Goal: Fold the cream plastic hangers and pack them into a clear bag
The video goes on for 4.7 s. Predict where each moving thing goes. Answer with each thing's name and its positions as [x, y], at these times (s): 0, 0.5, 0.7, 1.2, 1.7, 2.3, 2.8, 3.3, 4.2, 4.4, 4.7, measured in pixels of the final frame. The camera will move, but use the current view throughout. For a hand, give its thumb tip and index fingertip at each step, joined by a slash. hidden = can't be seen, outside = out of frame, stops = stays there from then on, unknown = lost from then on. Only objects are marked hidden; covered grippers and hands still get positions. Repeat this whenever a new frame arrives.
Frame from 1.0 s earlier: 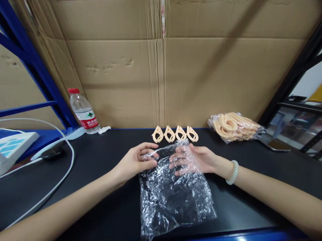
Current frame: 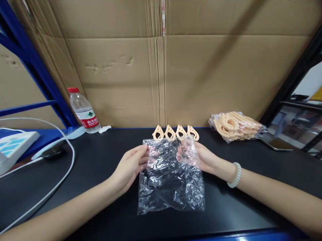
clear plastic bag: [171, 176] [162, 172] [162, 170] [160, 163] [160, 165] [163, 164] [165, 145] [175, 168] [174, 170] [174, 171] [171, 178]
folded cream plastic hanger: [193, 133] [193, 133] [193, 133] [193, 133] [193, 133] [193, 133] [193, 133] [193, 133] [194, 135] [196, 137] [199, 142]
left hand: [149, 146]/[153, 150] [141, 143]/[145, 150] [140, 142]/[144, 149] [136, 140]/[139, 147] [136, 139]/[140, 145] [140, 144]/[141, 149] [141, 139]/[140, 136] [137, 192]/[150, 191] [182, 157]/[193, 160] [182, 165]/[195, 167] [181, 176]/[194, 175]
right hand: [183, 145]/[185, 147] [182, 148]/[184, 147] [182, 146]/[183, 144] [188, 139]/[190, 142] [191, 134]/[191, 137] [192, 152]/[184, 136] [194, 137]/[192, 127] [207, 156]/[200, 162] [199, 132]/[188, 133] unknown

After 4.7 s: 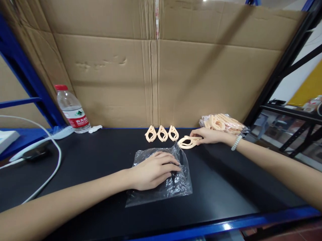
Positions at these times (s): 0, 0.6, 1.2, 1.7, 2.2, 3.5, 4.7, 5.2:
clear plastic bag: [161, 175] [160, 180] [159, 182] [155, 182] [149, 184] [151, 196] [151, 174] [151, 168]
folded cream plastic hanger: [189, 142] [187, 138] [185, 157] [195, 169] [192, 172] [187, 167] [162, 160] [158, 157]
left hand: [170, 173]/[183, 172] [171, 169]/[182, 165] [169, 175]/[180, 173] [173, 175]/[179, 176] [170, 170]/[173, 177] [176, 181]/[180, 188] [134, 153]/[135, 141] [138, 161]/[143, 145]
right hand: [196, 143]/[191, 141] [193, 136]/[188, 132] [192, 147]/[186, 145] [201, 159]/[197, 157] [199, 164]/[197, 162] [197, 161]/[189, 158] [174, 159]/[178, 155] [171, 161]/[172, 153]

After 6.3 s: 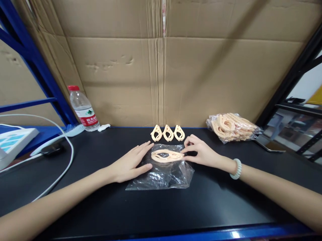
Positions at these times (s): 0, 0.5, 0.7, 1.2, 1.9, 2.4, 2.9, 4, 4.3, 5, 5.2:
folded cream plastic hanger: [167, 156] [161, 155] [160, 155] [158, 150] [156, 152] [156, 155] stops
folded cream plastic hanger: [179, 133] [179, 133] [179, 133] [179, 133] [179, 133] [179, 133] [189, 138] [192, 146] [203, 162] [196, 154] [194, 154]
left hand: [152, 165]/[153, 145] [152, 164]/[150, 141] [152, 165]/[149, 140] [152, 163]/[148, 139] [153, 165]/[151, 142] [152, 162]/[152, 143] unknown
right hand: [182, 159]/[179, 154] [176, 156]/[178, 155] [175, 159]/[173, 155] [173, 154]/[173, 152] [170, 152]/[170, 149] [186, 128]/[181, 130] [196, 136]/[189, 136] [202, 141]/[195, 137] [214, 159]/[207, 154] [206, 151]/[201, 147] [204, 151]/[199, 147]

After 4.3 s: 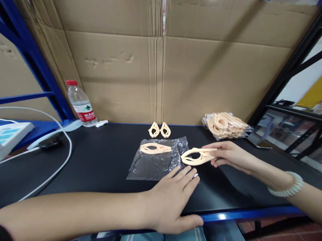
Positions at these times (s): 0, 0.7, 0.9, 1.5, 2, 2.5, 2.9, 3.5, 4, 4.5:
folded cream plastic hanger: [198, 157] [191, 149] [189, 149] [179, 155] [175, 158] [162, 167] [151, 174] stops
right hand: [208, 153]/[201, 150] [201, 146]/[196, 143] [199, 146]/[194, 143] [190, 154]/[185, 148] [189, 156]/[180, 151] [176, 162]/[168, 159] [174, 173]/[164, 167] [179, 162]/[171, 160] [179, 129]/[169, 127] [177, 132]/[172, 132]

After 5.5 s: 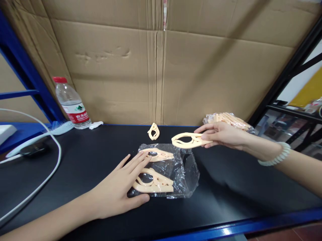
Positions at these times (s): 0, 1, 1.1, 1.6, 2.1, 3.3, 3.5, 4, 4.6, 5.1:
folded cream plastic hanger: [190, 140] [182, 154] [178, 154] [162, 157] [157, 157] [155, 152] stops
folded cream plastic hanger: [153, 131] [153, 131] [153, 131] [153, 131] [153, 131] [153, 131] [153, 133] [168, 133] [177, 131] [205, 150]
left hand: [146, 195]/[152, 158] [147, 195]/[148, 153] [147, 195]/[148, 153] [147, 196]/[147, 153] [147, 196]/[146, 152] [144, 186]/[145, 151] [142, 182]/[142, 150] [143, 178]/[142, 148] [143, 175]/[140, 147] [141, 176]/[145, 150]
right hand: [198, 139]/[194, 134] [191, 151]/[191, 147] [188, 151]/[187, 146] [180, 164]/[177, 150] [173, 162]/[182, 154] [171, 125]/[160, 126] [161, 128]/[149, 128] [177, 138]/[174, 134] [182, 130]/[182, 129] [216, 144]/[213, 140]

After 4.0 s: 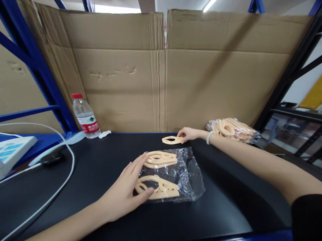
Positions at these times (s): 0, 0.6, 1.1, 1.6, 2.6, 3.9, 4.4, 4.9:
clear plastic bag: [170, 175] [170, 175] [170, 175] [171, 174] [169, 177] [165, 180] [168, 179] [159, 169]
folded cream plastic hanger: [157, 187] [157, 187] [157, 187] [157, 187] [157, 187] [157, 187] [166, 197] hidden
folded cream plastic hanger: [173, 140] [182, 138] [209, 157] [196, 166] [167, 178] [155, 185] [163, 186] [144, 165]
left hand: [150, 185]/[148, 155] [150, 181]/[147, 154] [148, 183]/[152, 157] [151, 189]/[154, 161] [153, 199]/[155, 163] [133, 203]/[148, 158] [163, 202]/[174, 180] [128, 180]/[153, 166]
right hand: [182, 144]/[179, 141] [186, 136]/[186, 136] [220, 151]/[218, 147] [207, 160]/[205, 157] [186, 174]/[187, 167] [181, 177]/[183, 170] [202, 154]/[192, 154] [191, 179]/[187, 175]

